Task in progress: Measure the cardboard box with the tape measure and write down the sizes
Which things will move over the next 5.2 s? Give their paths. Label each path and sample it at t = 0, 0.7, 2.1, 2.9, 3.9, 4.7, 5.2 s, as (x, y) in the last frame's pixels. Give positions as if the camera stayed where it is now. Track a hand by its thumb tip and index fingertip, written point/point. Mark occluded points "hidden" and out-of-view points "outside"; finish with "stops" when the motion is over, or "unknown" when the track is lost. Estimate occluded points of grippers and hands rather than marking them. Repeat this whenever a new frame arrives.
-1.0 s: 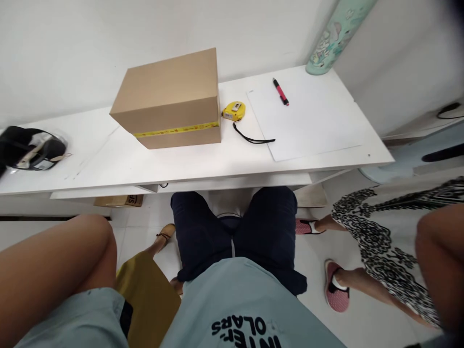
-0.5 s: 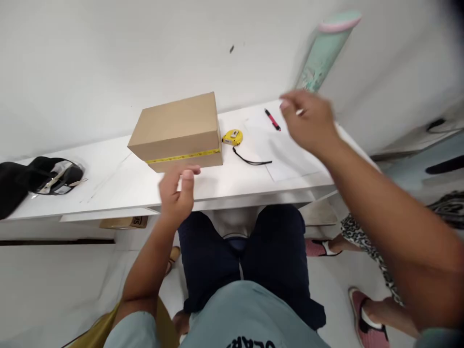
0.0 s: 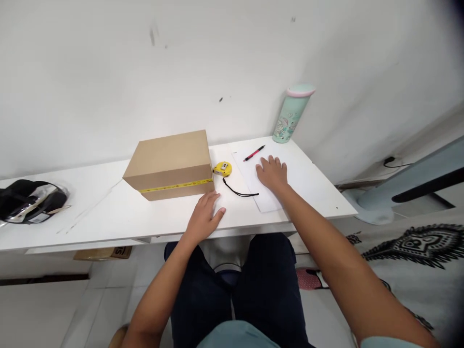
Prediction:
yellow tape measure: (223, 169) (220, 170) (203, 247) (240, 159) (230, 146) (225, 150) (256, 152)
left hand: (223, 209)/(221, 194) (212, 204)/(214, 198) (184, 242)/(193, 259) (127, 175)/(128, 185) (133, 172)/(138, 166) (130, 172)/(132, 179) (88, 199)/(97, 212)
right hand: (259, 165)/(262, 158) (215, 172)/(222, 160) (208, 252)/(208, 225) (246, 159)/(246, 158) (235, 150)/(238, 136) (230, 154)/(232, 138) (267, 150)/(264, 148)

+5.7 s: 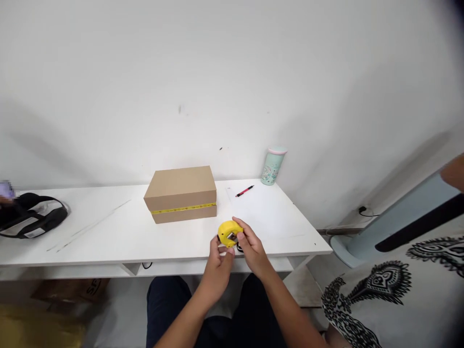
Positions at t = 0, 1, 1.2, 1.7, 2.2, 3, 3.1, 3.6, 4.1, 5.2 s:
brown cardboard box with yellow strap: (182, 194) (182, 193) (208, 199) (209, 206) (195, 208) stops
yellow tape measure: (230, 233) (249, 231) (253, 231) (242, 225) (236, 219) (240, 221) (248, 204) (245, 201) (249, 201) (209, 199)
left hand: (232, 248)/(227, 236) (210, 201)/(206, 189) (188, 219)/(191, 201) (186, 224)/(187, 207) (200, 239)/(196, 221) (154, 229)/(148, 248) (147, 219)/(138, 235) (169, 214)/(162, 228) (169, 214)/(168, 227) (165, 213)/(158, 227)
right hand: (239, 231)/(233, 219) (260, 230)/(253, 224) (260, 232)/(254, 222) (248, 217)/(241, 216) (236, 224)/(234, 218) (238, 225)/(240, 207) (250, 208)/(253, 194) (249, 204)/(251, 191) (253, 204)/(254, 190) (217, 206)/(213, 187)

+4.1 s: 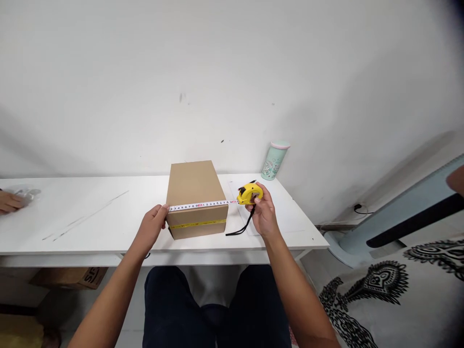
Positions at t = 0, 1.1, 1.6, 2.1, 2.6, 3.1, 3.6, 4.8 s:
brown cardboard box with yellow strap: (196, 199) (196, 199) (199, 199) (186, 204) (171, 209) stops
yellow tape measure: (250, 194) (210, 191) (235, 198) (243, 205) (228, 218) (241, 228) (244, 208) (206, 247)
left hand: (167, 205)/(166, 219) (164, 204)/(156, 219) (192, 235)/(187, 211) unknown
right hand: (254, 197)/(255, 184) (218, 198)/(215, 179) (239, 208)/(235, 190) (251, 208)/(247, 198) (234, 217)/(231, 210) (248, 233)/(240, 213) (249, 204)/(242, 191) (200, 251)/(207, 241)

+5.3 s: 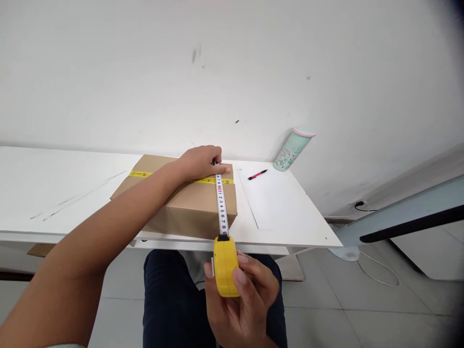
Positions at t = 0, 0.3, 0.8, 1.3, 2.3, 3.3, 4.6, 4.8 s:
brown cardboard box with yellow strap: (181, 197) (181, 197) (181, 197) (168, 195) (191, 158) stops
yellow tape measure: (225, 266) (226, 263) (230, 192) (275, 195) (223, 188) stops
red and black pen: (257, 174) (257, 174) (257, 174) (257, 174) (264, 171) (268, 201) (260, 192) (260, 192)
white sheet of paper: (276, 198) (276, 198) (276, 198) (276, 198) (276, 198) (263, 231) (262, 226) (263, 226)
left hand: (229, 171)/(216, 166) (230, 170)/(218, 164) (218, 141)/(207, 152) (265, 199)/(242, 178) (234, 189)/(231, 173) (253, 256)/(269, 236) (250, 260)/(270, 237) (250, 260)/(270, 237)
right hand: (216, 264)/(236, 265) (218, 261)/(235, 262) (223, 199)/(233, 182) (265, 203)/(294, 183) (244, 176)/(240, 172) (255, 185)/(251, 176) (239, 196)/(240, 200) (239, 196)/(241, 200)

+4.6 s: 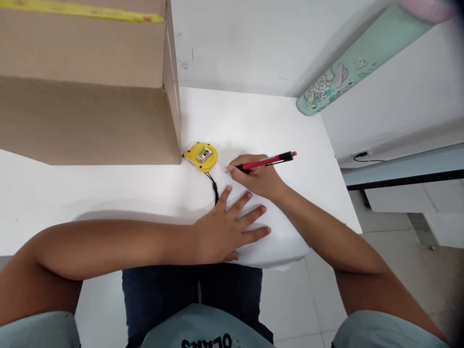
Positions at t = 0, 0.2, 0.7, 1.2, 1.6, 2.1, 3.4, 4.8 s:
brown cardboard box with yellow strap: (91, 82) (91, 82) (91, 82) (91, 82) (91, 82) (91, 82) (91, 82) outside
yellow tape measure: (202, 157) (202, 157) (202, 157) (202, 157) (202, 157) (202, 157) (202, 157) (183, 162)
red and black pen: (264, 162) (265, 162) (263, 163) (263, 162) (264, 163) (266, 163) (267, 159) (273, 181)
right hand: (229, 170)/(230, 177) (230, 169)/(231, 177) (230, 169)/(231, 176) (231, 169)/(233, 177) (230, 170)/(233, 178) (232, 168)/(235, 176) (234, 166)/(237, 173) (172, 170)/(184, 152)

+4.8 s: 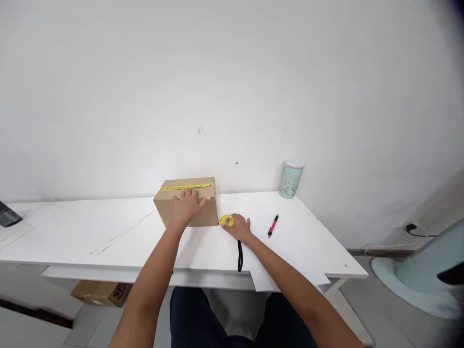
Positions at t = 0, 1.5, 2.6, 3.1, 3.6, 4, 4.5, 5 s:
brown cardboard box with yellow strap: (187, 202) hidden (204, 220) (204, 220) (204, 220) (204, 220) (204, 220) (200, 210)
yellow tape measure: (228, 221) (229, 228) (243, 214) (256, 222) (259, 222) (234, 221) (215, 254) (297, 262)
right hand: (223, 224)/(228, 217) (228, 233)/(226, 216) (241, 224)/(238, 206) (255, 232)/(252, 212) (257, 231)/(256, 212) (233, 229)/(224, 216) (214, 271)/(209, 237) (296, 272)/(297, 244)

